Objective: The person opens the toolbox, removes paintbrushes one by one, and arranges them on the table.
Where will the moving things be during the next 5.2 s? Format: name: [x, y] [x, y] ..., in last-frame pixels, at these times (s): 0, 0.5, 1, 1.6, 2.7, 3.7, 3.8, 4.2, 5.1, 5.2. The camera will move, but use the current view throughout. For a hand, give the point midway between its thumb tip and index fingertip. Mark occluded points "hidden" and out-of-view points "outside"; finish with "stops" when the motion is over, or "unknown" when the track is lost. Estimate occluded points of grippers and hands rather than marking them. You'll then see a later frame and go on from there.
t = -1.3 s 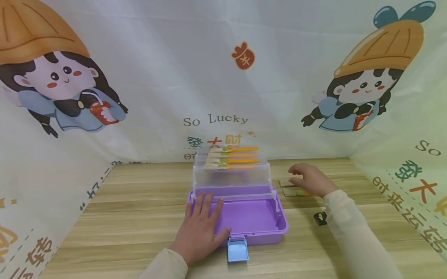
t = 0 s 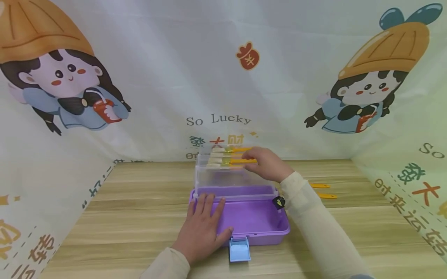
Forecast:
orange-handled paintbrush: [231, 166] [231, 165] [232, 165] [233, 165] [233, 164] [234, 162] [236, 161] [252, 162] [306, 188] [307, 195]
right hand: [236, 161] [227, 164] [225, 166] [224, 166] [222, 166] [226, 163] [229, 162] [244, 163] [292, 188] [294, 193]

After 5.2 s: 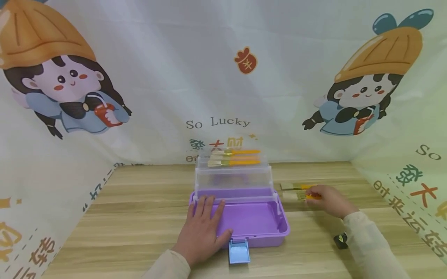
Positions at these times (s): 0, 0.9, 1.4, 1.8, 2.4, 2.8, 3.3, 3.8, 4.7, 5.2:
orange-handled paintbrush: [306, 197] [311, 205] [311, 205] [311, 205] [316, 207] stops
right hand: [293, 195] [298, 203] [298, 204] [297, 201] [260, 163] [232, 159] [223, 163] [223, 165] stops

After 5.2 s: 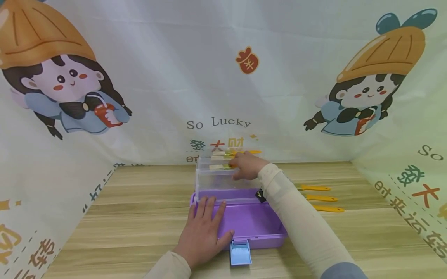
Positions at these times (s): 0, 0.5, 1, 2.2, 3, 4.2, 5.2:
orange-handled paintbrush: [234, 166] [233, 167] [234, 168] [234, 168] [236, 165] [254, 167] [309, 200]
right hand: [224, 168] [225, 170] [226, 172] [225, 168] [228, 167] [244, 168] [293, 199]

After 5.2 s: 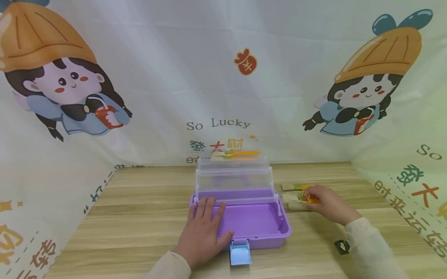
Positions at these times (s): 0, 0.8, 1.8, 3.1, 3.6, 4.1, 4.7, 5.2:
orange-handled paintbrush: [307, 199] [317, 220] [330, 214] stops
right hand: [292, 199] [302, 217] [288, 191] [228, 157] [224, 159] stops

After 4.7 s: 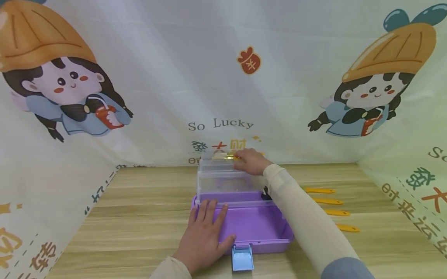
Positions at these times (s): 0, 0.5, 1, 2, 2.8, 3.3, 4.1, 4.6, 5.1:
orange-handled paintbrush: [237, 157] [237, 156] [237, 156] [238, 155] [238, 154] [240, 152] [282, 174] [317, 207] [328, 233]
right hand: [227, 159] [229, 162] [228, 159] [228, 156] [227, 155] [232, 153] [271, 172] [300, 201] [310, 228]

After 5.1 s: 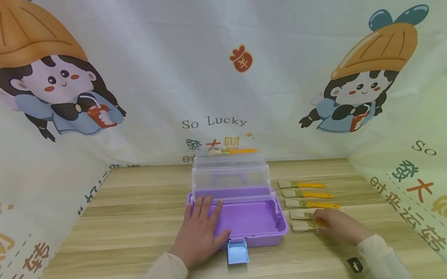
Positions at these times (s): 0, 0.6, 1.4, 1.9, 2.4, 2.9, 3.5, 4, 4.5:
orange-handled paintbrush: [318, 225] [320, 229] [319, 229] [344, 233] stops
right hand: [302, 222] [304, 225] [300, 217] [255, 171] [228, 152] [223, 152] [223, 155] stops

